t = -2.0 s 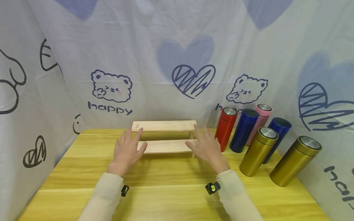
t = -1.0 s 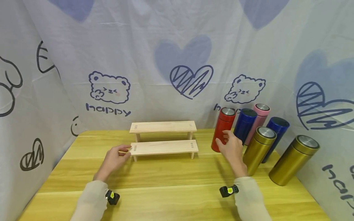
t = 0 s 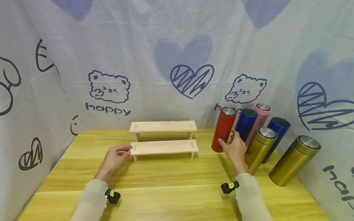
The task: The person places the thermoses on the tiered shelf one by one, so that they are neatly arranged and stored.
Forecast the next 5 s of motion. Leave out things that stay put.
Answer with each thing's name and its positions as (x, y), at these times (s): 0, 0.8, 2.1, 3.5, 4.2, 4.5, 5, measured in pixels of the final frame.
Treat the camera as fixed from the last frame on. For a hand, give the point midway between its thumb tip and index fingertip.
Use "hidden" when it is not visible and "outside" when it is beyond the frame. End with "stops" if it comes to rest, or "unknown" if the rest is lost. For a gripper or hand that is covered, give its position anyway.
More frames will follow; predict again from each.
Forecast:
red thermos: (223, 130) (224, 129) (223, 127) (210, 110) (198, 107) (191, 106) (184, 106)
right hand: (223, 133) (221, 129) (220, 126) (208, 110) (197, 106) (191, 106) (183, 105)

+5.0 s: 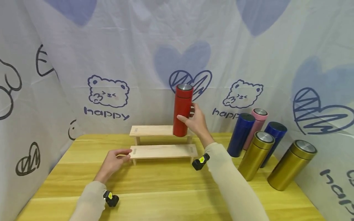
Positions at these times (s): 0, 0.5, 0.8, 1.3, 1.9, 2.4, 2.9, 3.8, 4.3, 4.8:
red thermos: (183, 110) (175, 108) (172, 107) (163, 107) (155, 108) (148, 110) (146, 108) stops
right hand: (182, 109) (175, 107) (172, 106) (164, 106) (156, 108) (150, 109) (147, 108) (145, 108) (148, 109) (154, 113)

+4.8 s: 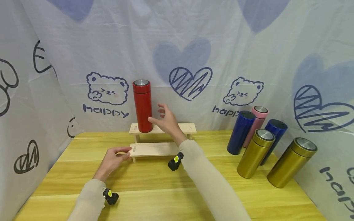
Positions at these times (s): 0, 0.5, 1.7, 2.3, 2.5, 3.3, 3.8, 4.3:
right hand: (154, 111) (163, 120) (197, 128) (216, 138) (226, 139) (266, 139) (264, 144) (256, 150)

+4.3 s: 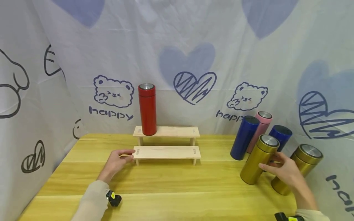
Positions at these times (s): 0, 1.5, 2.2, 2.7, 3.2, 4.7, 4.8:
gold thermos: (259, 160) (258, 160) (252, 151) (241, 143) (229, 131) (205, 113) (203, 112)
right hand: (260, 155) (252, 157) (246, 148) (235, 141) (225, 129) (203, 112) (201, 112)

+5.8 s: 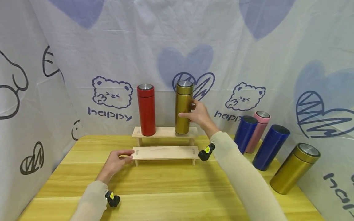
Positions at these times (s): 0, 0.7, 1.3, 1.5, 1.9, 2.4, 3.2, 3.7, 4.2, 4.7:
gold thermos: (184, 108) (175, 109) (171, 110) stops
right hand: (182, 108) (175, 109) (172, 109) (170, 109) (169, 109) (169, 110) (169, 111) (171, 110) (180, 119) (191, 133)

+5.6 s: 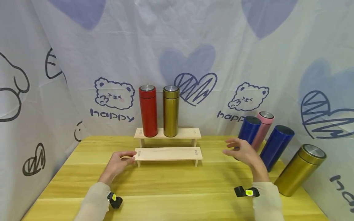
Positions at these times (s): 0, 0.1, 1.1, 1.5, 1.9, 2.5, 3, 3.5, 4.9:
blue thermos: (248, 134) (248, 134) (248, 134) (248, 134) (248, 134) (248, 134) (247, 137) (243, 138) (230, 132)
right hand: (220, 145) (222, 145) (238, 147) (241, 150) (242, 150) (239, 148) (239, 143) (235, 145) (224, 139)

